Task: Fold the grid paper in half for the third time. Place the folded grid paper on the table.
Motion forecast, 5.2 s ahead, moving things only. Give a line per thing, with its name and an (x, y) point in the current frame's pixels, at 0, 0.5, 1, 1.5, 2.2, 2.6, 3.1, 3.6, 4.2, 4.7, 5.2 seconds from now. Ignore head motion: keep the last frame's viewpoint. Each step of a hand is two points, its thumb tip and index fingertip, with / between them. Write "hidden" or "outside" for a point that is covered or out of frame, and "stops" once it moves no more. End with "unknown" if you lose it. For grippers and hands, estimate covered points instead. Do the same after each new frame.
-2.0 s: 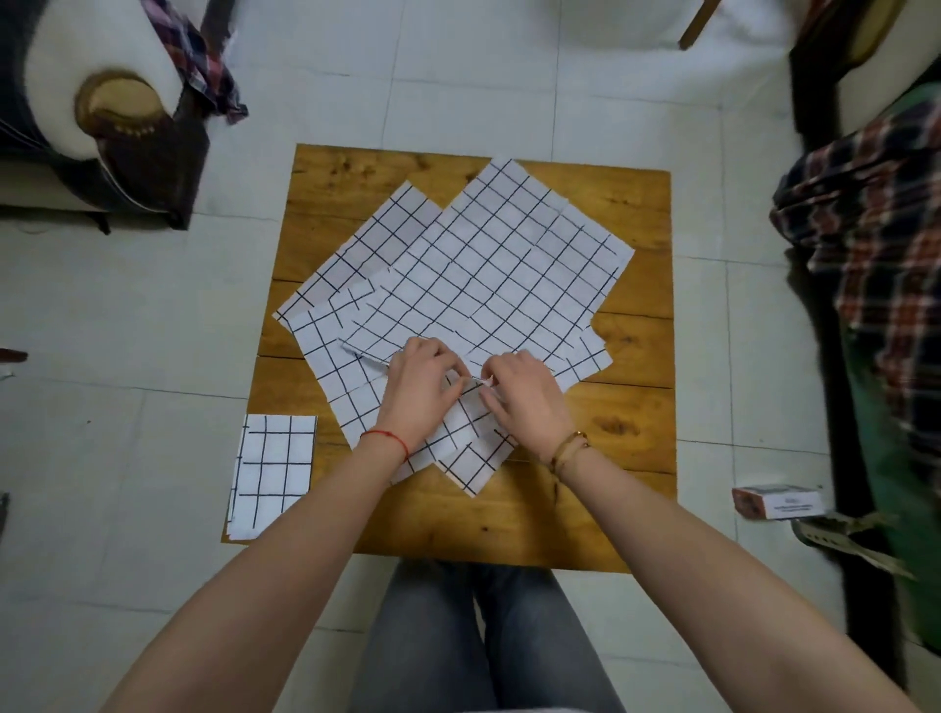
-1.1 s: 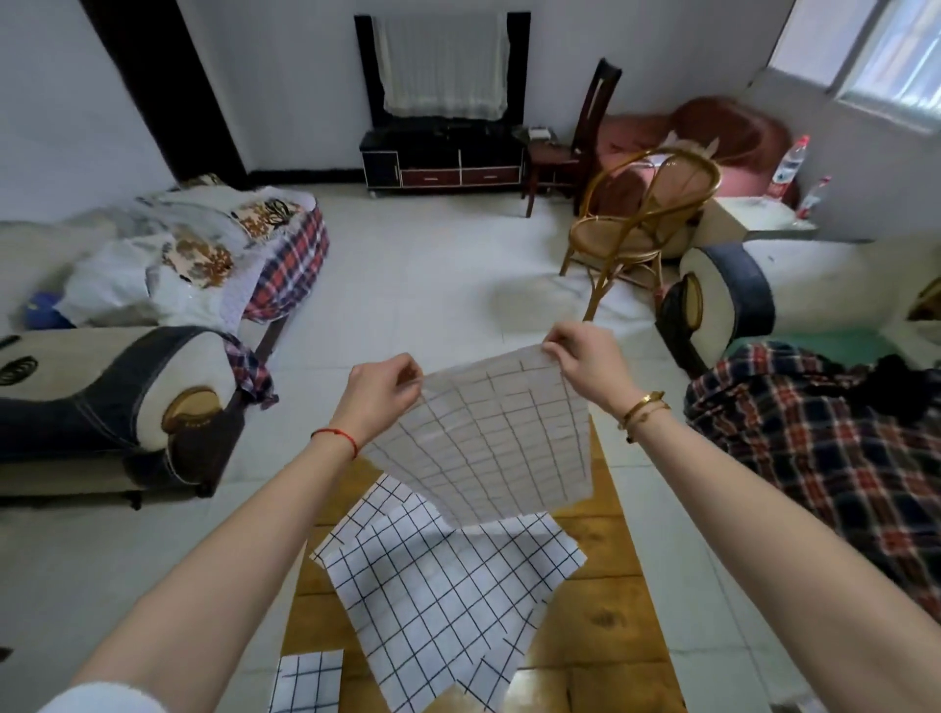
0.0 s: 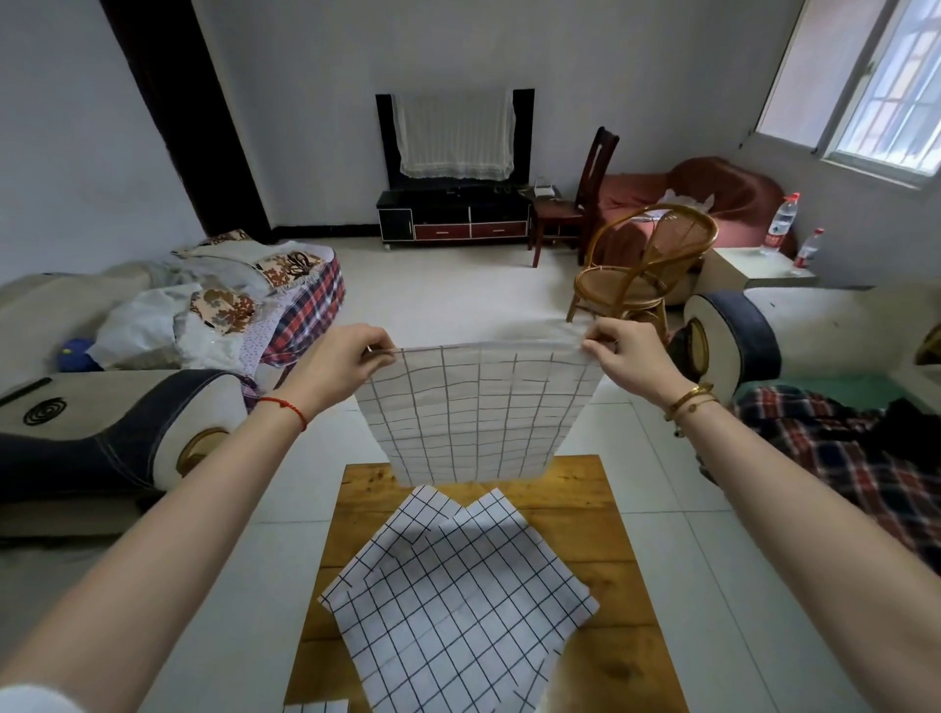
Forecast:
white grid paper: (478, 412) (481, 441) (487, 487) (482, 534) (480, 555) (484, 553) (484, 578) (483, 580) (484, 588) stops
left hand: (392, 358)/(391, 353) (377, 406)/(380, 408) (384, 412)/(388, 419) (392, 453)/(397, 451) (408, 497)/(412, 496) (414, 553)/(418, 554) (417, 617)/(424, 616) (422, 584)/(427, 565) (433, 583)/(421, 547) stops
right hand: (586, 341)/(585, 346) (598, 388)/(599, 398) (590, 406)/(589, 414) (561, 441)/(558, 446) (556, 490)/(553, 495) (559, 538)/(554, 544) (560, 602)/(553, 608) (514, 568)/(511, 557) (443, 572)/(441, 544) (490, 560)/(495, 536) (532, 549)/(543, 530)

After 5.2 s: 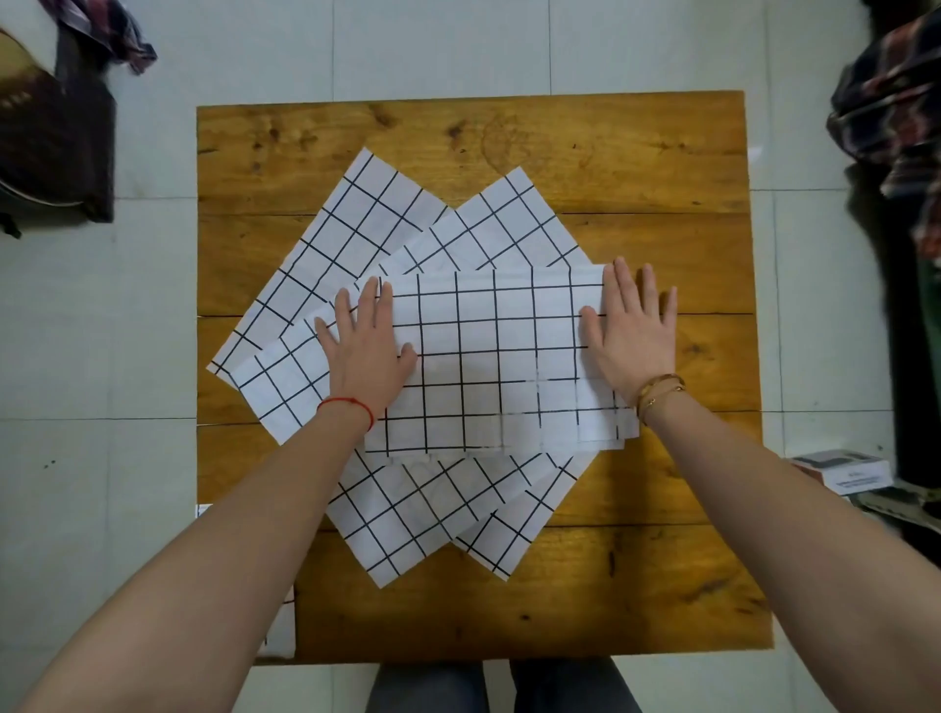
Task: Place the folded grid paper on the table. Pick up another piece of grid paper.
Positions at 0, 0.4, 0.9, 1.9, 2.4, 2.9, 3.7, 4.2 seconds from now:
white grid paper: (498, 360) (497, 362) (498, 364) (506, 377) (520, 386) stops
left hand: (405, 346)/(382, 289) (386, 351)/(365, 323) (388, 373)/(361, 385) (466, 375)/(440, 310) (482, 394)/(473, 343) (472, 410)/(456, 352) (467, 352)/(452, 294) (462, 356)/(453, 296)
right hand: (589, 307)/(613, 267) (568, 325)/(589, 272) (503, 384)/(504, 321) (456, 397)/(464, 336) (606, 357)/(595, 364) (563, 374)/(584, 358) (472, 346)/(474, 294) (579, 328)/(590, 294)

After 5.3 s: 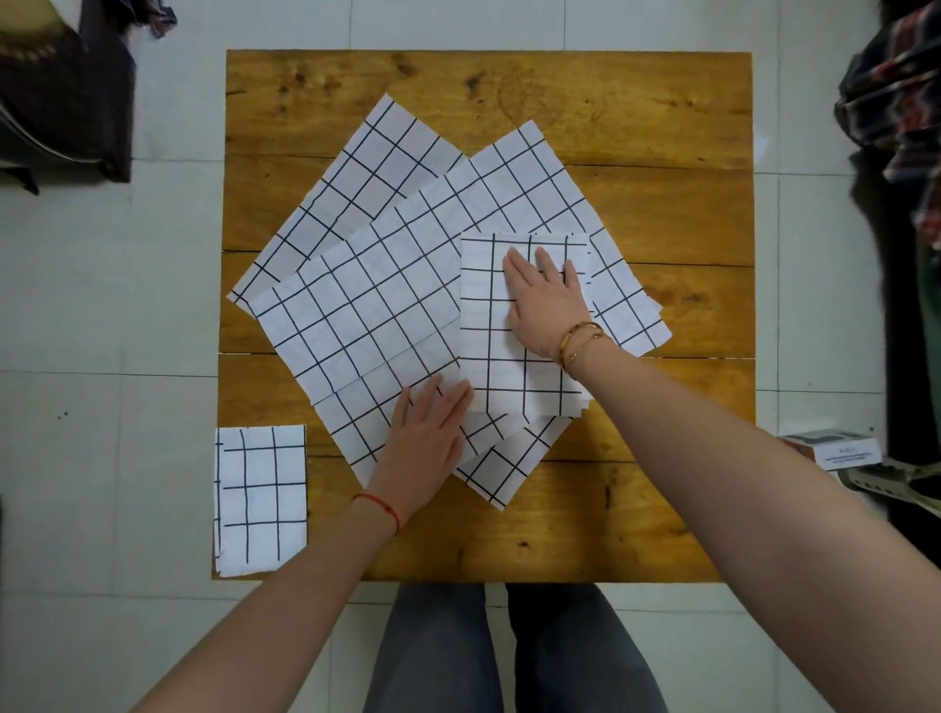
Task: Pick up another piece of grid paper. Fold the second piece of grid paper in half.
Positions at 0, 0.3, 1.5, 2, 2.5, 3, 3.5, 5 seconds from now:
white grid paper: (523, 325) (524, 328) (533, 310) (537, 353) (531, 362) stops
left hand: (458, 432)/(463, 390) (461, 432)/(468, 408) (467, 300)/(462, 306) (471, 319)/(465, 318) (472, 346)/(463, 319) (477, 391)/(465, 327) (478, 393)/(464, 330) (482, 393)/(459, 390)
right hand: (514, 303)/(509, 255) (529, 294)/(520, 259) (599, 291)/(608, 319) (607, 324)/(609, 324) (594, 318)/(602, 307) (504, 376)/(494, 324) (580, 357)/(585, 321) (546, 313)/(544, 303)

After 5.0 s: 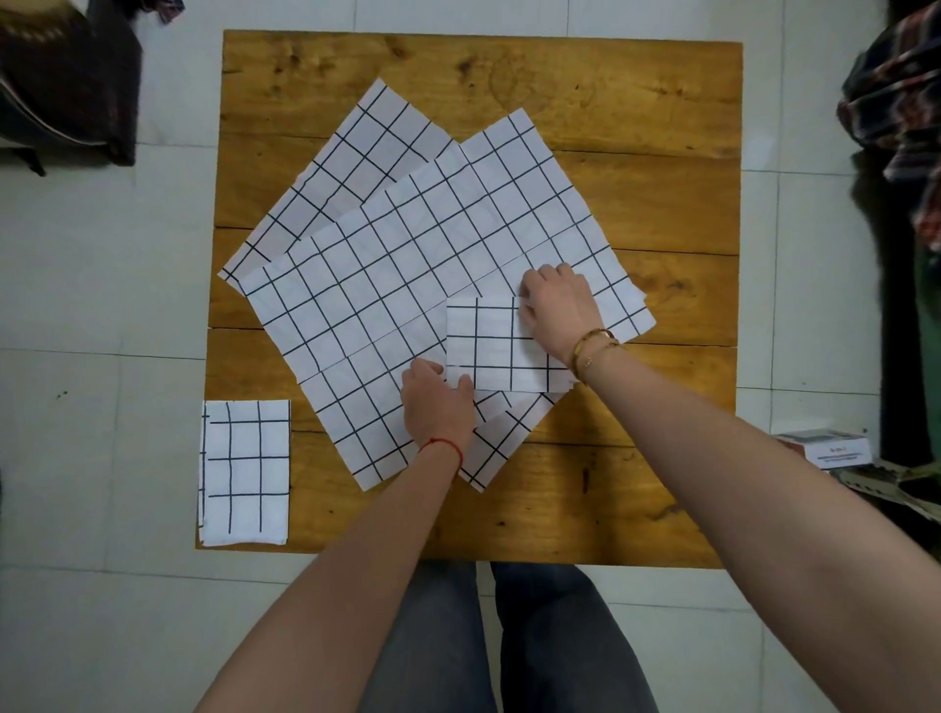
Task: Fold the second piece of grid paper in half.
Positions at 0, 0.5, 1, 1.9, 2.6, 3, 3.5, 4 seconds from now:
white grid paper: (509, 344) (513, 347) (498, 355) (328, 469) (311, 483) (306, 492) (324, 480) (324, 480)
white grid paper: (441, 287) (441, 287) (441, 287) (441, 287) (441, 287) (444, 297) (520, 239) (554, 221)
white grid paper: (356, 159) (356, 159) (356, 159) (356, 159) (356, 159) (356, 159) (356, 193) (544, 278)
left hand: (463, 374)/(441, 370) (457, 369)/(450, 369) (465, 363)/(460, 380) (297, 474)/(285, 442) (267, 497)/(262, 453) (306, 461)/(311, 416) (418, 393)/(423, 348) (467, 369)/(473, 325)
right hand: (529, 296)/(528, 286) (535, 304)/(536, 307) (535, 341)/(542, 350) (376, 470)/(383, 476) (372, 477)/(384, 481) (430, 422)/(442, 386) (552, 353)/(560, 317) (590, 367)/(598, 348)

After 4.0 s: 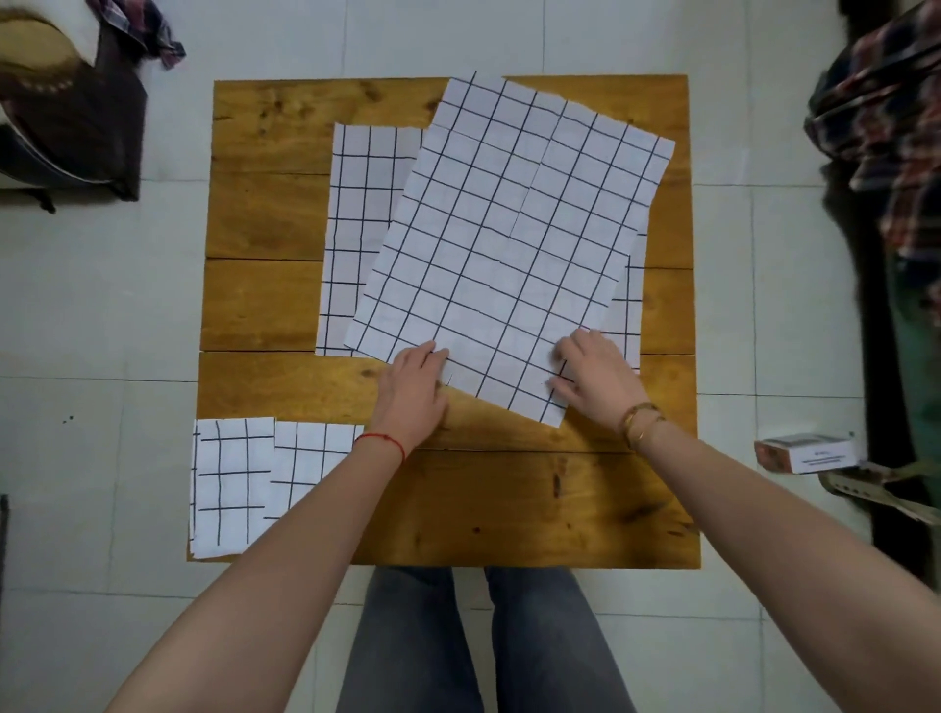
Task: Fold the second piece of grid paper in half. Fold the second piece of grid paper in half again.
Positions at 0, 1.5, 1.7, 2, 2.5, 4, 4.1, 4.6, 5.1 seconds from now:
white grid paper: (515, 243) (490, 194) (501, 147) (454, 71) outside (486, 361) (485, 356) (468, 344) (467, 359)
left hand: (438, 382)/(442, 341) (377, 184)/(375, 189) (284, 68)/(259, 63) outside unknown
right hand: (553, 376)/(560, 359) (609, 75)/(598, 107) outside outside unknown

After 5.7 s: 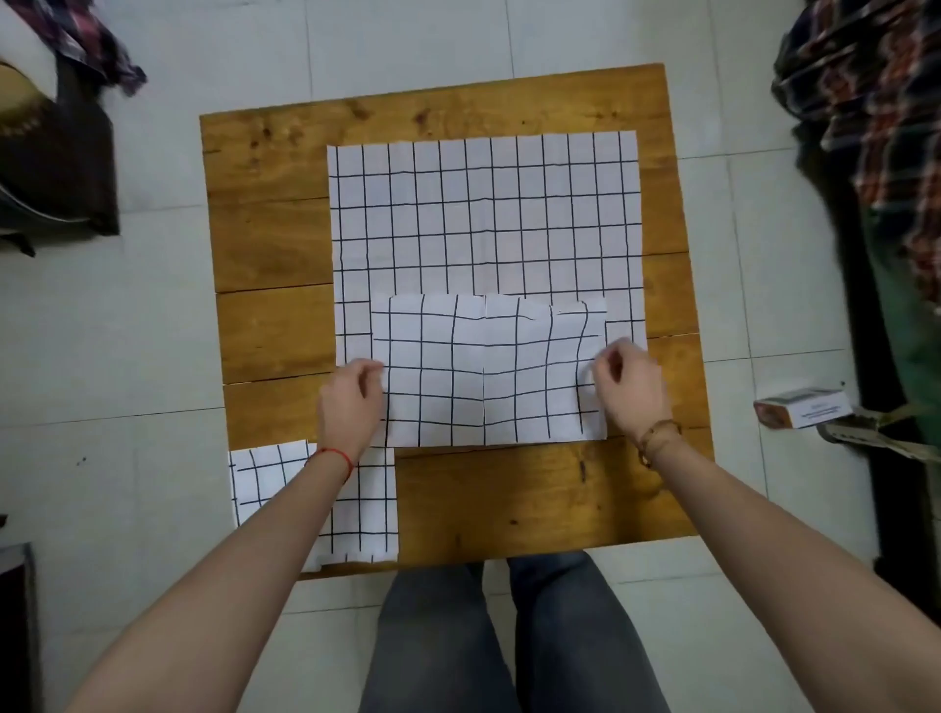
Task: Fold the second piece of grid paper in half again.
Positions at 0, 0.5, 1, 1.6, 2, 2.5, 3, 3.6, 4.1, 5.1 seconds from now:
white grid paper: (487, 370) (486, 368) (495, 351) (499, 347) (501, 347) (499, 346) (500, 350) (497, 356) (530, 353) (529, 353)
left hand: (371, 373)/(383, 368) (384, 305)/(378, 312) (389, 310)/(369, 305) (433, 333)/(410, 289) (434, 333)/(409, 288) (398, 348)/(380, 337) (409, 365)/(388, 369) (448, 351)/(427, 308) (550, 365)/(526, 312) (478, 343)/(474, 285)
right hand: (602, 356)/(600, 366) (594, 297)/(602, 312) (597, 268)/(614, 264) (444, 330)/(445, 288) (582, 301)/(595, 266) (547, 326)/(551, 287) (507, 364)/(503, 313) (471, 374)/(472, 315) (598, 324)/(584, 339) (516, 326)/(511, 288)

